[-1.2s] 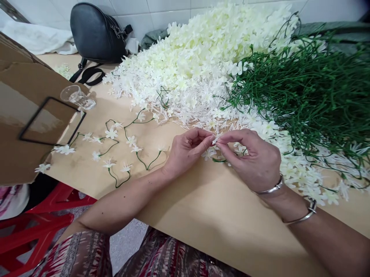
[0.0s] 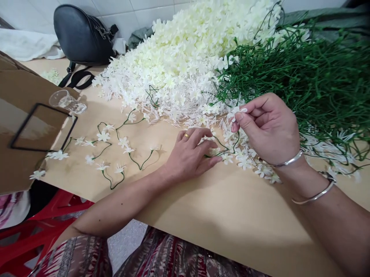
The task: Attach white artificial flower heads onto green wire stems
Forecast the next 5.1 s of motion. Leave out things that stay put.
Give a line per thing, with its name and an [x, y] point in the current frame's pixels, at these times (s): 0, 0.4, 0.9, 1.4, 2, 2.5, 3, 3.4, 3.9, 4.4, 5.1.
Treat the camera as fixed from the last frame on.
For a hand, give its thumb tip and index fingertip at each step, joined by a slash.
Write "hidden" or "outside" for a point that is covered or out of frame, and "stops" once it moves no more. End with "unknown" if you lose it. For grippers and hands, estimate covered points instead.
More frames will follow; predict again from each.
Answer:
green forked wire stem: [219, 143] [219, 143] [201, 132] [195, 131] [197, 150] [195, 152] [196, 154] stops
white artificial flower head: [236, 112] [230, 120] [232, 116] [230, 119] [220, 137] [218, 139] [214, 138] [212, 138] [209, 138] [213, 136] [209, 137]
left hand: [219, 157]/[216, 146] [213, 144]/[214, 146] [202, 132]/[202, 132] [209, 134]/[200, 125] [211, 134]/[209, 136] [215, 137]/[209, 140] [213, 137]/[210, 141] [213, 138]/[208, 141] [213, 137]/[208, 141] [216, 136]/[208, 138] [216, 135]/[209, 140]
right hand: [227, 115]/[243, 116] [224, 119]/[234, 118] [226, 116]/[235, 116] [224, 122]/[228, 117] [216, 136]/[219, 136] [212, 139]/[216, 139] [205, 140]/[215, 138] [204, 139]/[214, 138] [201, 141]/[212, 139] [206, 136]/[217, 135] [202, 136]/[213, 135]

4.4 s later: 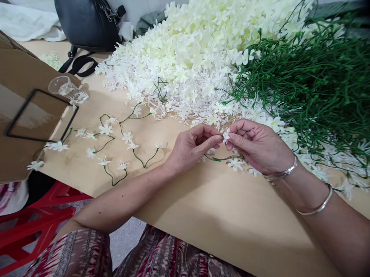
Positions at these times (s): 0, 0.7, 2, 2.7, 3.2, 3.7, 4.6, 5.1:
green forked wire stem: [207, 155] [208, 156] [199, 176] stops
white artificial flower head: [226, 136] [222, 137] [225, 138] [223, 138] [208, 128] [222, 133] [223, 132] [229, 131]
left hand: [231, 138]/[219, 139] [232, 137]/[220, 141] [227, 143]/[225, 137] [225, 139]/[217, 137] [217, 129]/[209, 128] [223, 135]/[223, 130] [225, 134]/[225, 128] [227, 138]/[221, 134]
right hand: [219, 137]/[229, 135] [215, 137]/[225, 136] [224, 138]/[225, 140] [226, 136]/[233, 137] [224, 150]/[230, 160] [225, 139]/[230, 145] [224, 134]/[227, 139] [221, 132]/[228, 128]

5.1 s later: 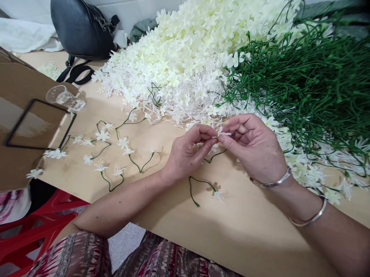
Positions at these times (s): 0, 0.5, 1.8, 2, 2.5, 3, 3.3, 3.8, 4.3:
green forked wire stem: [194, 178] [194, 178] [207, 159] [203, 154] [203, 156] [203, 157] [203, 159] stops
white artificial flower head: [221, 135] [232, 124] [227, 136] [223, 143] [221, 144] [221, 145] [218, 145] [218, 146] [220, 144]
left hand: [220, 141]/[214, 138] [216, 176]/[217, 168] [221, 148]/[212, 149] [216, 144]/[212, 139] [221, 146]/[215, 144] [222, 146]/[215, 145] [221, 146]/[215, 146] [222, 149]/[209, 144] [221, 148]/[209, 143]
right hand: [214, 136]/[221, 131] [226, 126]/[234, 124] [218, 139]/[225, 133] [214, 143]/[222, 141] [212, 149]/[219, 146] [212, 147]/[219, 145] [210, 148]/[218, 145] [209, 147]/[217, 147] [214, 146]/[219, 145]

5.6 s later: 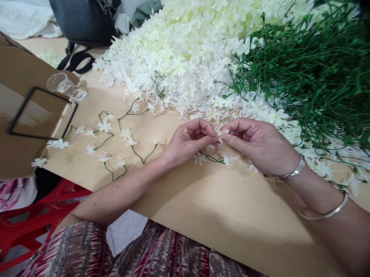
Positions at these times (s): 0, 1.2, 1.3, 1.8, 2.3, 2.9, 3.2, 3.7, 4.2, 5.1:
green forked wire stem: [205, 154] [206, 153] [206, 151] [170, 120] [159, 143] [146, 130] stops
white artificial flower head: [221, 135] [224, 131] [227, 127] [141, 131] [181, 143] [157, 150] stops
left hand: [229, 140]/[212, 137] [232, 133]/[219, 138] [226, 127]/[217, 131] [170, 92]/[185, 105] [184, 138]/[176, 141] [217, 141]/[212, 140] [216, 146]/[211, 146] [214, 143]/[211, 137] [218, 141]/[218, 139] [215, 131]/[215, 130]
right hand: [211, 138]/[221, 138] [212, 134]/[225, 131] [224, 126]/[230, 124] [218, 138]/[225, 136] [221, 147]/[222, 156] [231, 138]/[224, 146] [224, 128]/[215, 128] [241, 118]/[236, 122] [242, 117]/[239, 124] [236, 119]/[232, 119]

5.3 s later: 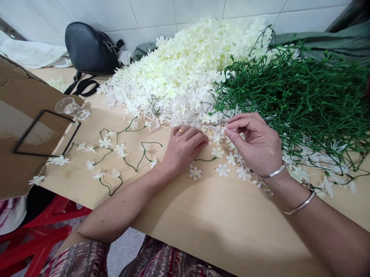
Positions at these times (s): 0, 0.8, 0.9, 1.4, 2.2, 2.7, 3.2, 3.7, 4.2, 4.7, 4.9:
green forked wire stem: [203, 160] [203, 160] [203, 160] [203, 160] [203, 160] [208, 157] [202, 145] [201, 143] [196, 139] [197, 139] [192, 144]
white artificial flower head: [206, 143] [212, 142] [213, 142] [213, 143] [227, 130] [219, 139] [221, 138] [224, 133] [224, 132] [219, 140] [223, 138]
left hand: [206, 141]/[205, 144] [211, 143]/[212, 142] [211, 144]/[214, 143] [216, 148]/[217, 142] [213, 162]/[209, 158] [201, 152]/[201, 159] [202, 148]/[200, 152] [197, 142]/[198, 147] [194, 133]/[206, 125] [206, 141]/[214, 136] [201, 138]/[211, 137]
right hand: [224, 131]/[224, 132] [211, 145]/[215, 147] [210, 145]/[215, 148] [206, 143]/[217, 147] [219, 132]/[230, 132] [214, 138]/[222, 138] [216, 137]/[220, 136] [221, 132]/[224, 132] [220, 131]/[224, 133] [216, 140]/[217, 139] [220, 137]/[220, 137]

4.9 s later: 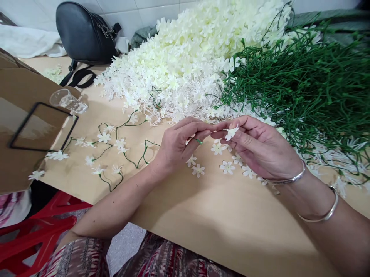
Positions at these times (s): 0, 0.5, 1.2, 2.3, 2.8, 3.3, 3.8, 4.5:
green forked wire stem: [198, 140] [205, 131] [211, 141] [206, 148] [212, 146] [203, 145] [207, 145] [196, 152]
white artificial flower head: [231, 133] [229, 136] [221, 142] [216, 147] [221, 143] [218, 145] [218, 145] [219, 138]
left hand: [205, 133]/[217, 132] [206, 133]/[208, 145] [216, 143]/[215, 154] [213, 147]/[207, 158] [218, 144]/[217, 152] [216, 145]/[213, 156] [217, 146]/[212, 156] [215, 139]/[216, 152]
right hand: [228, 132]/[227, 132] [226, 133]/[225, 135] [218, 140]/[218, 145] [206, 149]/[216, 149] [212, 143]/[219, 144] [208, 145]/[217, 146] [206, 148]/[216, 148] [224, 138]/[227, 139]

